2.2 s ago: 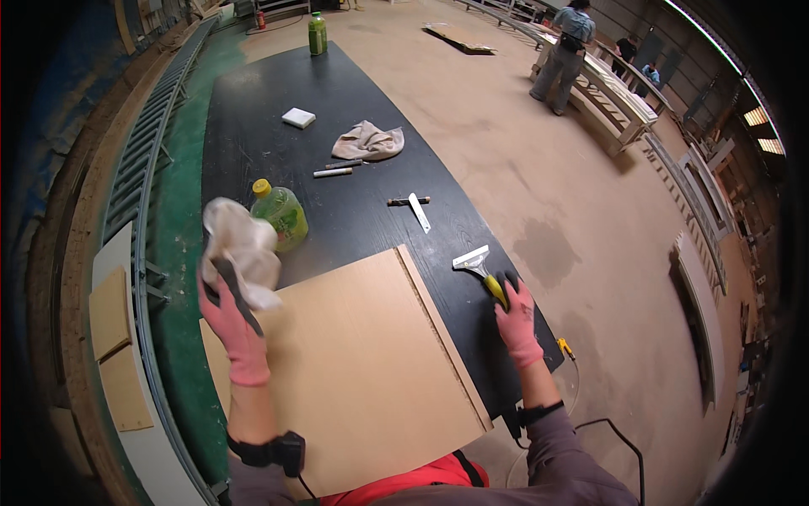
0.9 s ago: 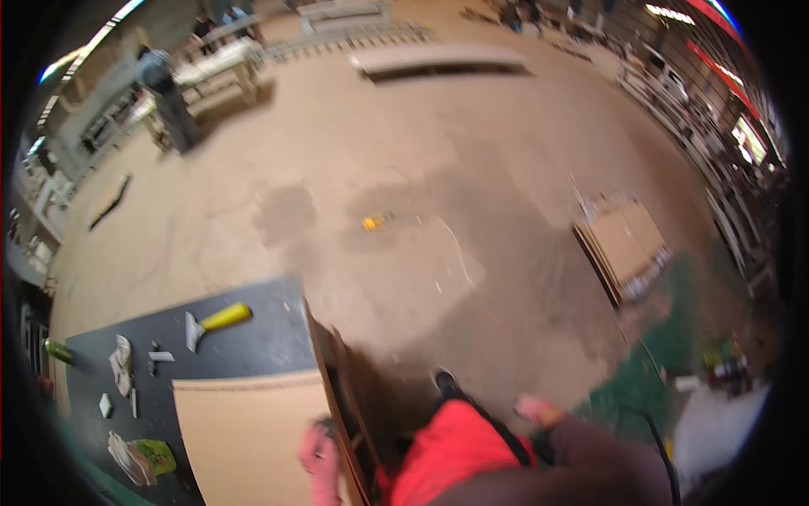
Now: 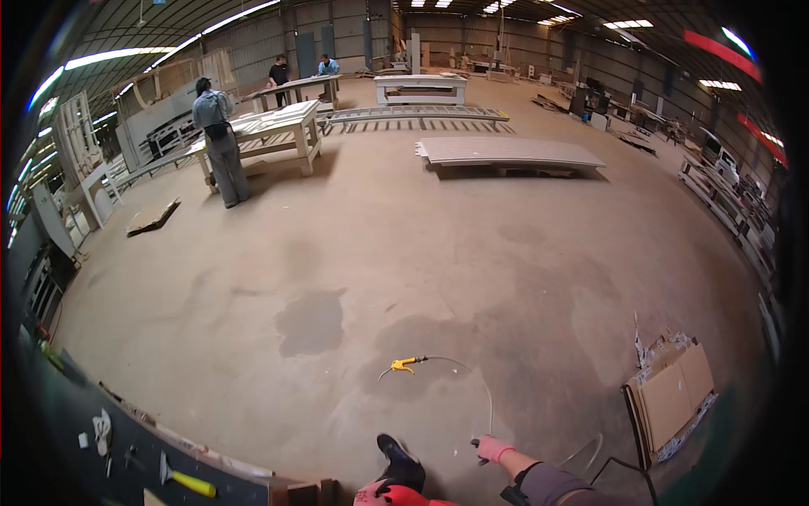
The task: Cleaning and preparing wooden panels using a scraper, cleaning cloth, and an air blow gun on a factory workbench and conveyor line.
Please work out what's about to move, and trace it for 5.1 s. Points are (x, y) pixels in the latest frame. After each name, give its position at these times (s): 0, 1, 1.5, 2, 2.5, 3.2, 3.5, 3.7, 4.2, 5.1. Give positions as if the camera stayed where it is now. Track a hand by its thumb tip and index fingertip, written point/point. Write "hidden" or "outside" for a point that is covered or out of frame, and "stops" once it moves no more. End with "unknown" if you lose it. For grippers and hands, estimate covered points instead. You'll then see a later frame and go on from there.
yellow air blow gun: (402, 364) (402, 364) (401, 373) (394, 337) outside hidden hidden hidden outside hidden
plain grooved wooden panel: (152, 500) (152, 500) (152, 500) (152, 500) (152, 500) hidden outside outside stops
left hand: (388, 494)/(387, 485) (387, 385)/(387, 384) (389, 385)/(385, 383) (349, 311)/(362, 307) outside unknown
right hand: (478, 452)/(474, 447) (427, 353)/(426, 349) (416, 368)/(417, 367) (425, 343)/(404, 336) outside outside unknown

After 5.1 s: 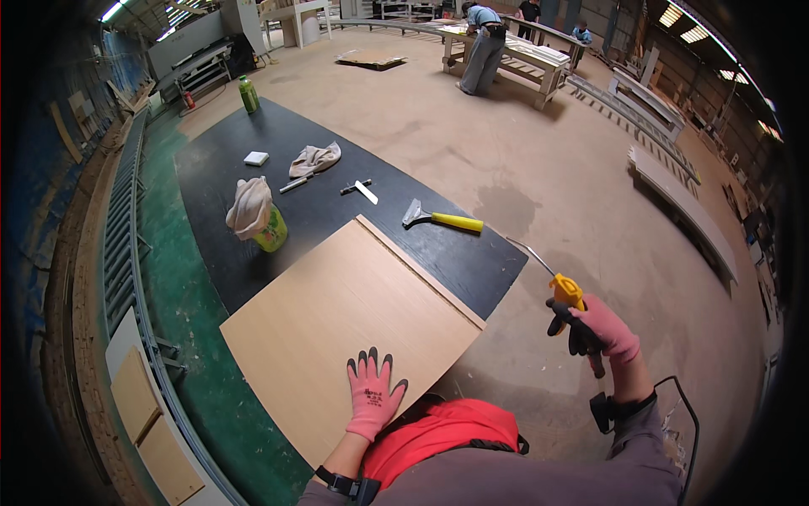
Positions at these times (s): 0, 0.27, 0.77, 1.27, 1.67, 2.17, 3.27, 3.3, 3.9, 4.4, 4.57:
yellow air blow gun: (566, 292) (534, 342) (562, 355) (566, 346) (517, 437) (470, 304) (444, 431) (449, 435) (536, 326) stops
plain grooved wooden panel: (344, 336) (345, 334) (354, 351) (354, 357) (351, 366) (307, 266) (331, 356) (336, 358) (374, 365) (364, 368) (375, 368)
right hand: (568, 313)/(557, 311) (540, 367)/(528, 365) (558, 369)/(558, 373) (563, 362)/(560, 363) (527, 454)/(516, 444) (475, 376)/(465, 361) (470, 458)/(467, 449) (472, 466)/(467, 456) (497, 349)/(489, 355) (469, 343)/(466, 353) (460, 363)/(461, 375)

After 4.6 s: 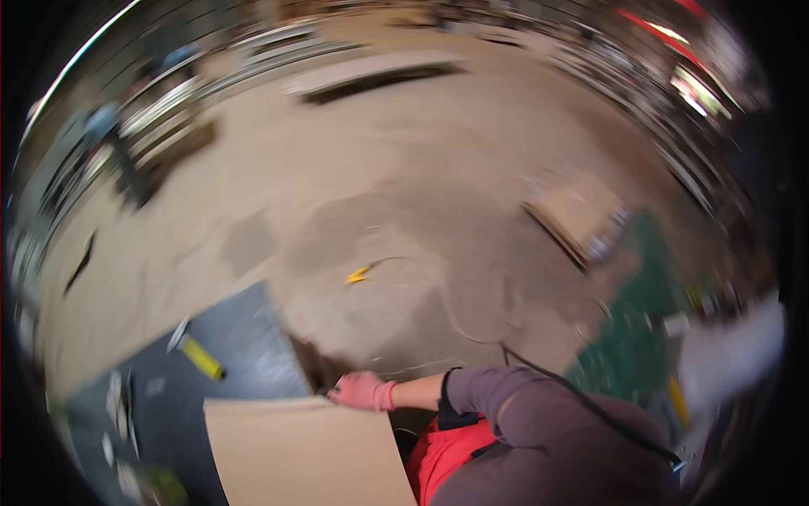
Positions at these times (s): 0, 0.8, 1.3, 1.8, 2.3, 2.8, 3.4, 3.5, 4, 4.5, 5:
plain grooved wooden panel: (310, 462) (541, 370) (616, 348) (643, 333) (670, 298) (666, 257) (640, 214) (632, 211) (609, 204) (603, 208) (602, 207)
left hand: (240, 456)/(241, 440) (503, 393)/(482, 370) (579, 300)/(575, 310) (608, 291)/(605, 288) (634, 276)/(632, 281) (642, 247)/(642, 253) (622, 216)/(621, 221) (617, 215)/(613, 220) (606, 212)/(600, 212) (612, 227)/(606, 226) (617, 228)/(614, 231)
right hand: (334, 391)/(351, 391) (604, 413)/(597, 415) (652, 404)/(646, 407) (676, 365)/(671, 375) (701, 316)/(700, 324) (691, 271)/(692, 278) (663, 221)/(664, 225) (655, 214)/(655, 218) (629, 205)/(628, 208) (617, 206)/(617, 209) (618, 204)/(617, 202)

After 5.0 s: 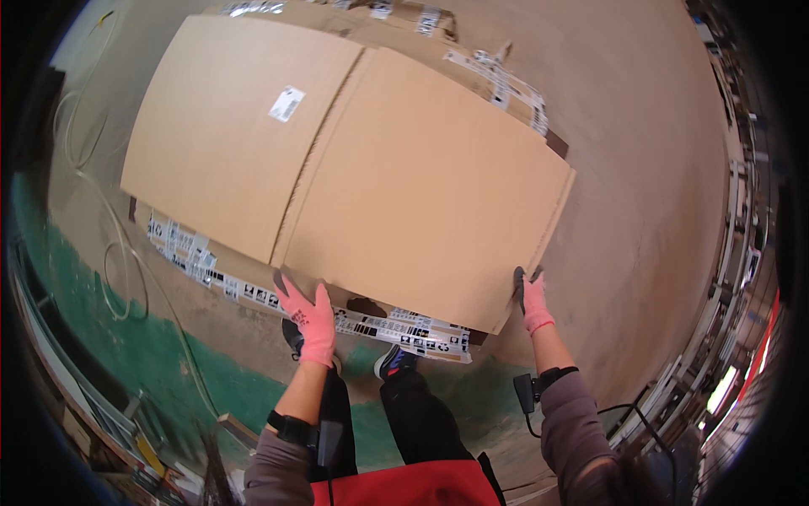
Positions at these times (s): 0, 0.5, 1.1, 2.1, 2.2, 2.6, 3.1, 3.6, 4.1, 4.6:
plain grooved wooden panel: (423, 196) (370, 192) (357, 175) (388, 193) (417, 192) (411, 197) (383, 200) (383, 200) (383, 200) hidden
left hand: (320, 283)/(282, 270) (300, 266)/(304, 263) (288, 262)/(300, 261) (272, 364)/(275, 360) (271, 363)/(269, 354) (300, 271)/(275, 241) (297, 313)/(278, 288) (307, 496)/(311, 486) outside (182, 476)/(186, 469)
right hand: (517, 273)/(529, 269) (395, 232)/(412, 188) (399, 241)/(414, 196) (441, 323)/(474, 305) (478, 322)/(509, 321) (506, 275)/(520, 284) (490, 308)/(517, 298) (271, 415)/(286, 400) (240, 349)/(266, 350) (65, 304)/(77, 290)

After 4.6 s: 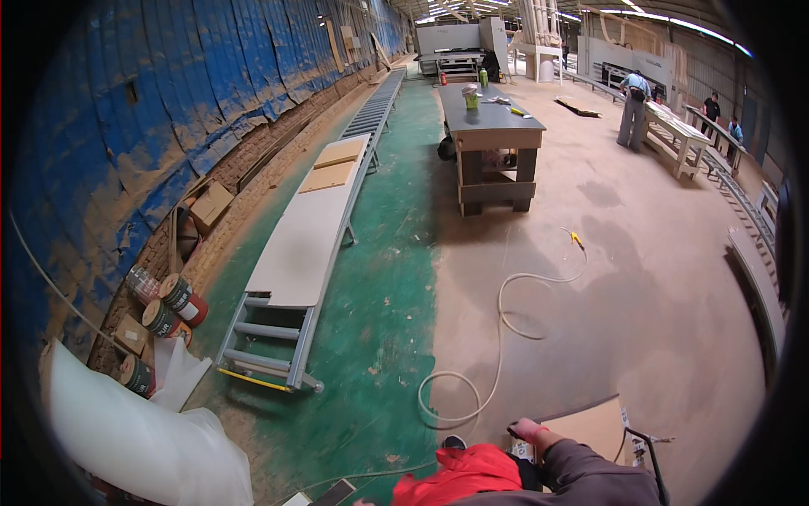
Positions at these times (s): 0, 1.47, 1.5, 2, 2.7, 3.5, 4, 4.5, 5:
left hand: (369, 503)/(368, 501) (343, 277)/(345, 279) (340, 275)/(341, 278) (350, 249)/(351, 253) (358, 95)/(359, 95) (356, 108)/(356, 108) (354, 157)/(354, 161) (341, 165)/(342, 168) (326, 172)/(322, 177)
right hand: (508, 428)/(512, 432) (451, 292)/(451, 296) (458, 299)/(459, 304) (434, 206)/(435, 211) (426, 182)/(427, 185) (406, 145)/(408, 148) (368, 153)/(370, 159) (362, 158)/(366, 166) (380, 155)/(379, 165)

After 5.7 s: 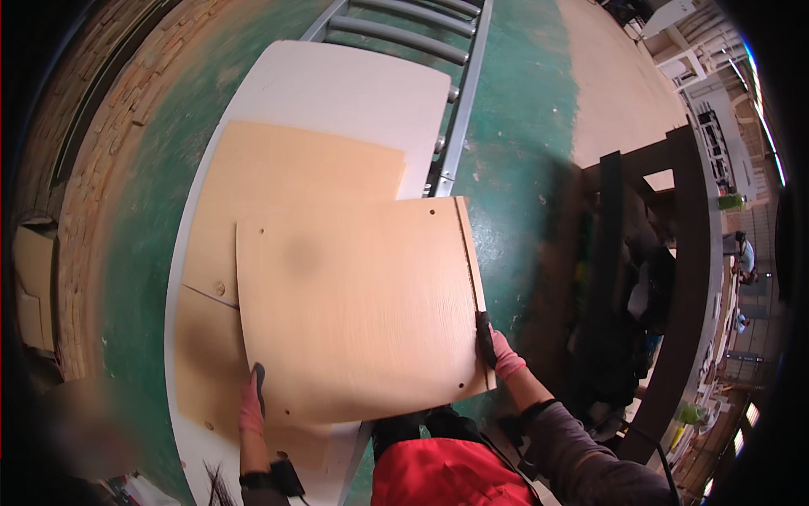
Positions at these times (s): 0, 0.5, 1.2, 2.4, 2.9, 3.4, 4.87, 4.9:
wooden panel with corner holes: (360, 310) (455, 443) (604, 500) (641, 479) (641, 466) (643, 482) stops
left hand: (261, 378)/(254, 369) (286, 475)/(287, 452) (551, 496)/(513, 489) (607, 496)/(591, 496) (579, 485)/(568, 488) (359, 479)/(350, 473) (297, 436)/(277, 420) (299, 437)/(281, 422)
right hand: (483, 316)/(476, 333) (551, 444)/(532, 466) outside outside outside (577, 479)/(598, 464) (415, 491)/(413, 487) (414, 492)/(410, 488)

